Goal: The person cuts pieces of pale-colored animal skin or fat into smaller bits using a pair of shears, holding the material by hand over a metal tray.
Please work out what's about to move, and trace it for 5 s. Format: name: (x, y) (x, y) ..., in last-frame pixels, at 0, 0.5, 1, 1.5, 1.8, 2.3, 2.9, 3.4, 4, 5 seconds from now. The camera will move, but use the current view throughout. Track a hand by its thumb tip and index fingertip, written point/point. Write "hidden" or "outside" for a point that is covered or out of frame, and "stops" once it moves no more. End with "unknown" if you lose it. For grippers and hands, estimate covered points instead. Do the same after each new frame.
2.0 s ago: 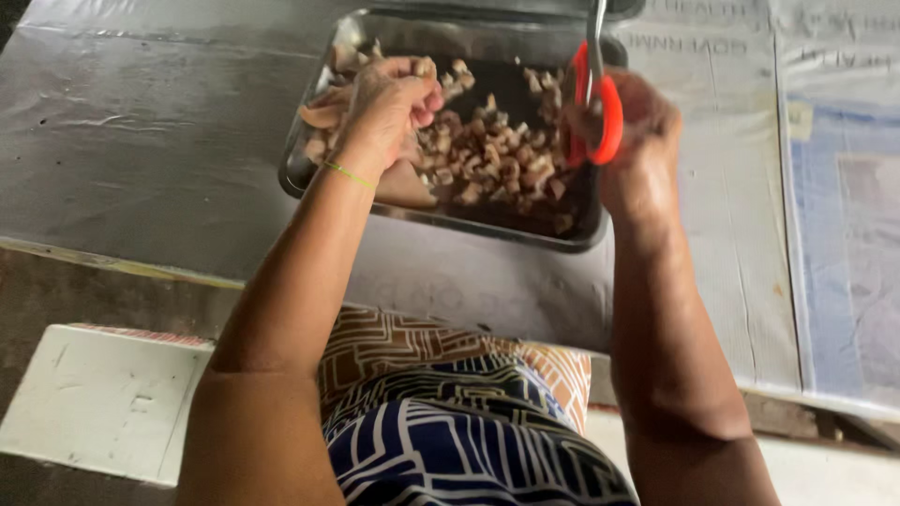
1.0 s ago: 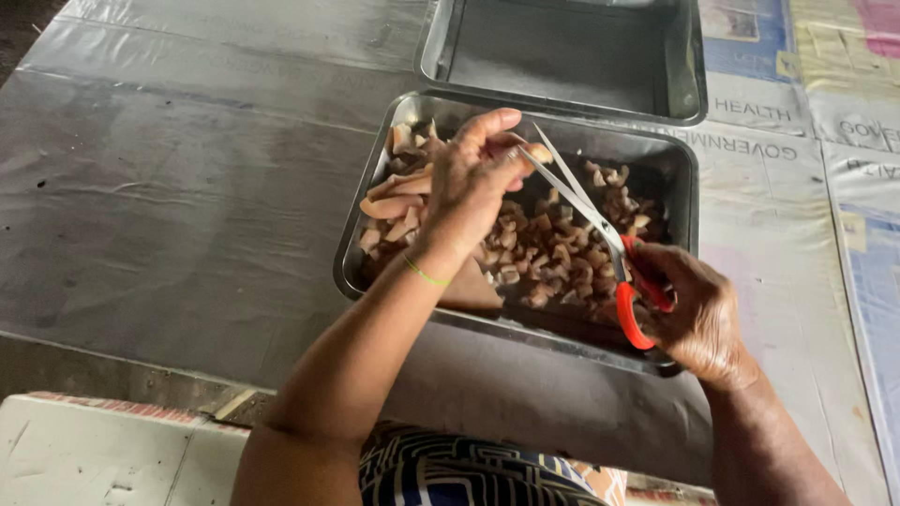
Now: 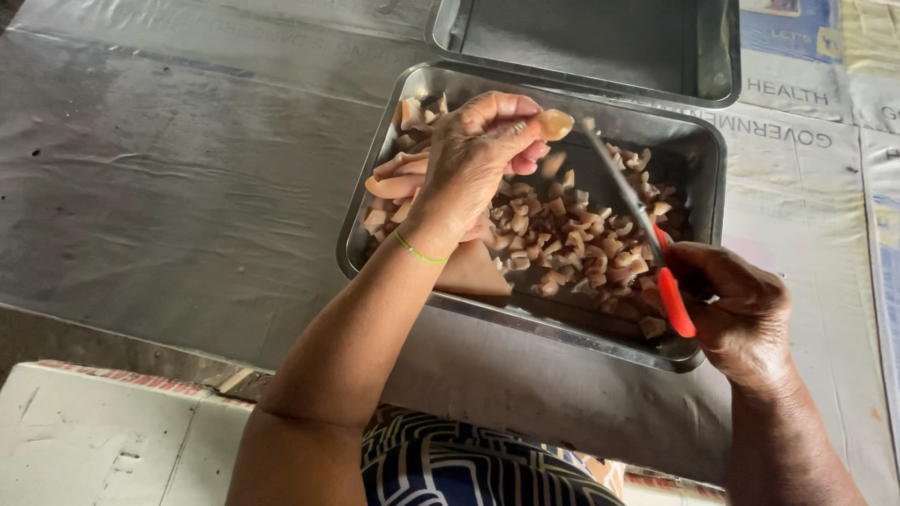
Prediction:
red-handled shears: (645, 225) (632, 233) (633, 231) (694, 196) (707, 183) (690, 186) (638, 216) (630, 220) (685, 194) (727, 184)
short strip of pale skin: (553, 125) (558, 117) (574, 122) hidden hidden hidden hidden hidden hidden hidden
left hand: (534, 119)/(539, 111) (539, 118)/(545, 114) (548, 130)/(559, 119) (522, 135)/(533, 128) (505, 162)/(506, 167) (507, 160)/(511, 163) (546, 138)/(553, 130) (553, 147)/(554, 152) (498, 132)/(512, 118) (514, 245)/(515, 233)
right hand: (652, 295)/(670, 254) (634, 310)/(656, 250) (637, 302)/(655, 258) (685, 270)/(708, 246) (693, 256)/(714, 236) (679, 253)/(703, 226) (660, 282)/(662, 232) (652, 282)/(660, 229) (683, 257)/(701, 235) (712, 244)/(736, 222)

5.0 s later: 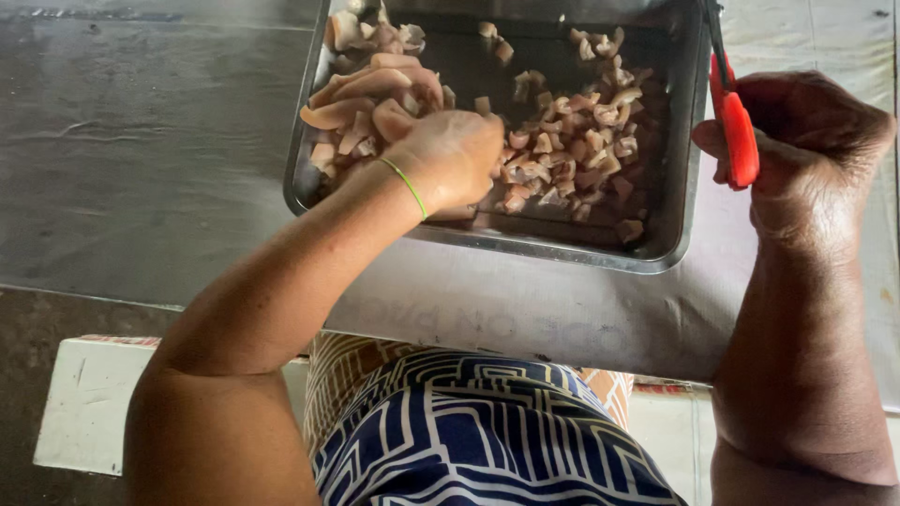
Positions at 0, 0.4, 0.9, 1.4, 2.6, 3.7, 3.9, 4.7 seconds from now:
red-handled shears: (719, 49) (731, 45) (729, 53) (722, 49) (735, 47) stops
pile of diced skin bits: (570, 143) (580, 147) (573, 152) (568, 147) (573, 149) (569, 142) (569, 142) (587, 156)
left hand: (481, 170)/(482, 156) (546, 130)/(519, 123) (532, 124)/(528, 128) (546, 92)/(554, 74) (570, 82)/(553, 82) (483, 32)/(501, 21) (479, 67)/(491, 51) (574, 120)/(588, 71)
right hand: (701, 132)/(733, 99) (717, 124)/(741, 90) (716, 125)/(738, 94) (712, 129)/(734, 95) (724, 125)/(749, 93) (726, 131)/(753, 99) (728, 125)/(753, 96) (724, 131)/(738, 101)

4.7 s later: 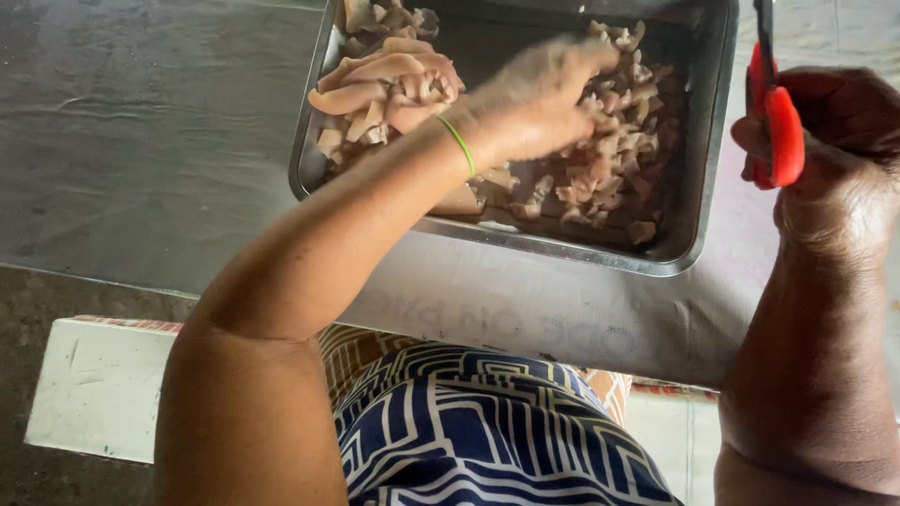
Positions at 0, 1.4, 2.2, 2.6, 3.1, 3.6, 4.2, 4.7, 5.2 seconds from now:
red-handled shears: (765, 39) (718, 58) (709, 53) (677, 54) (625, 107) (616, 115) (632, 115) (636, 108) (655, 103)
floppy piece of pale skin: hidden hidden hidden (392, 37) (469, 3) (511, 33) (499, 17) (530, 40) (457, 43)
pile of diced skin bits: (605, 148) (580, 139) stops
left hand: (592, 111)/(608, 61) (362, 11)/(356, 3) (378, 59)/(356, 28) (380, 31)/(368, 27) outside (508, 11)/(491, 22) outside (526, 9)/(513, 22) outside
right hand: (747, 126)/(763, 95) (696, 134)/(724, 96) (689, 137)/(719, 101) (674, 141)/(698, 111) (661, 182)/(678, 119) (648, 186)/(654, 122) (659, 185)/(666, 116) (678, 170)/(677, 122) (662, 192)/(688, 128)

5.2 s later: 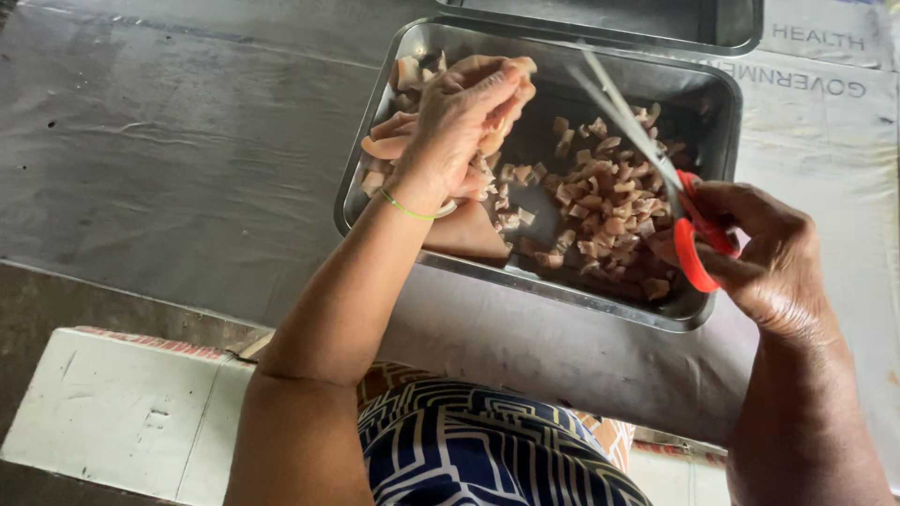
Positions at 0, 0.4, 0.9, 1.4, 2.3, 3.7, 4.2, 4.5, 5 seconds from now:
red-handled shears: (668, 173) (652, 185) (688, 174) (663, 180) (664, 173) (630, 184) (625, 183) (642, 181) (626, 190)
floppy piece of pale skin: (505, 110) (537, 140) (525, 114) (520, 114) (465, 116) (561, 108) (555, 141) (497, 58) (548, 105)
left hand: (515, 69)/(527, 67) (540, 104)/(562, 113) (522, 110)/(534, 96) (506, 78)/(507, 83) (461, 99)/(438, 109) (533, 93)/(557, 94) (548, 113)/(564, 130) (491, 68)/(509, 61) (546, 107)/(552, 115)
right hand: (673, 249)/(696, 196) (673, 253)/(688, 198) (691, 254)/(712, 212) (681, 253)/(698, 204) (676, 240)/(699, 200) (654, 252)/(654, 207) (639, 249)/(648, 209) (655, 255)/(663, 218) (659, 260)/(658, 209)

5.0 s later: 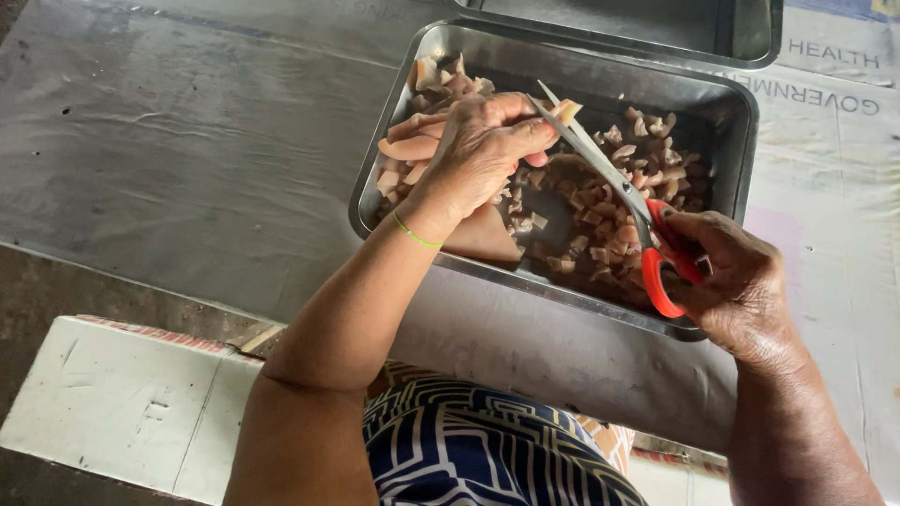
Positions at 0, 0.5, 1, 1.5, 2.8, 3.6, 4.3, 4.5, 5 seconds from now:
red-handled shears: (634, 201) (661, 185) (641, 206) (657, 198) (648, 205) (652, 200) (634, 213) (638, 209) (639, 207)
floppy piece of pale skin: (561, 115) (556, 111) (557, 128) (542, 106) (542, 116) (540, 105) (541, 138) (552, 134) (562, 136)
left hand: (560, 118)/(564, 125) (548, 116)/(552, 120) (548, 134)/(549, 128) (542, 103)/(543, 106) (540, 118)/(542, 54) (541, 108)/(538, 57) (549, 133)/(528, 52) (556, 133)/(531, 60) (550, 134)/(534, 51)
right hand: (665, 272)/(666, 221) (674, 254)/(685, 219) (674, 273)/(676, 222) (675, 269)/(692, 218) (667, 279)/(684, 224) (658, 274)/(684, 225) (663, 275)/(670, 226) stops

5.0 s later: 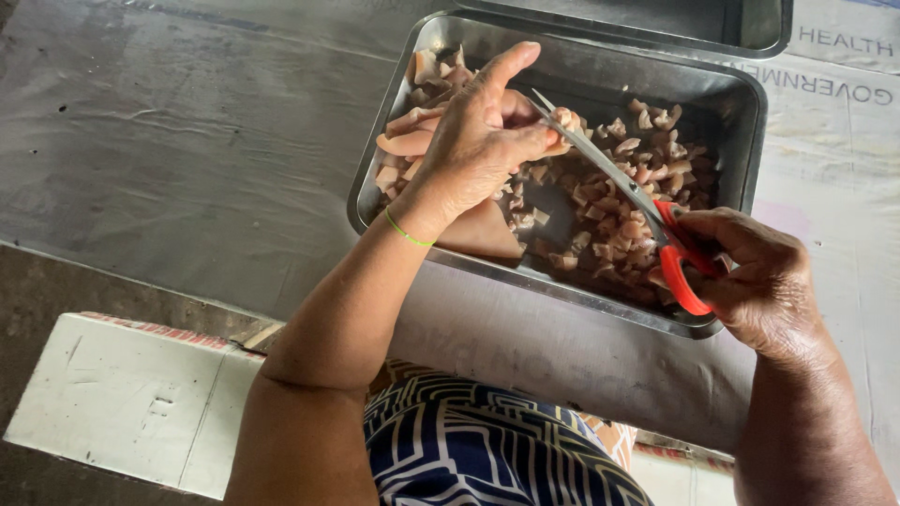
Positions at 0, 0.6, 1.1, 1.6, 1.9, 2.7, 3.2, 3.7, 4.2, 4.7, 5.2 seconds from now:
red-handled shears: (643, 201) (664, 185) (624, 204) (635, 207) (672, 186) (644, 204) (640, 198) (650, 193) (641, 197) (676, 186) (650, 197)
floppy piece of pale skin: (562, 128) (539, 104) (557, 110) (562, 103) (533, 96) (554, 108) (556, 104) (556, 109) (549, 106) (533, 100) (537, 98)
left hand: (551, 127)/(533, 41) (537, 110)/(528, 67) (556, 112)/(544, 79) (557, 111)/(558, 111) (535, 96)/(540, 86) (541, 113)/(533, 55) (548, 105)/(542, 59) (552, 108)/(555, 104) (541, 108)/(539, 72) (531, 100)/(540, 73) (527, 94)/(538, 77)
right hand: (666, 265)/(673, 217) (667, 260)/(684, 216) (628, 281)/(649, 229) (645, 270)/(655, 233) (669, 263)/(695, 217) (667, 264)/(672, 229) (661, 266)/(675, 218) (659, 264)/(676, 228) (667, 265)/(677, 218) (686, 252)/(705, 222) (682, 274)/(689, 218)

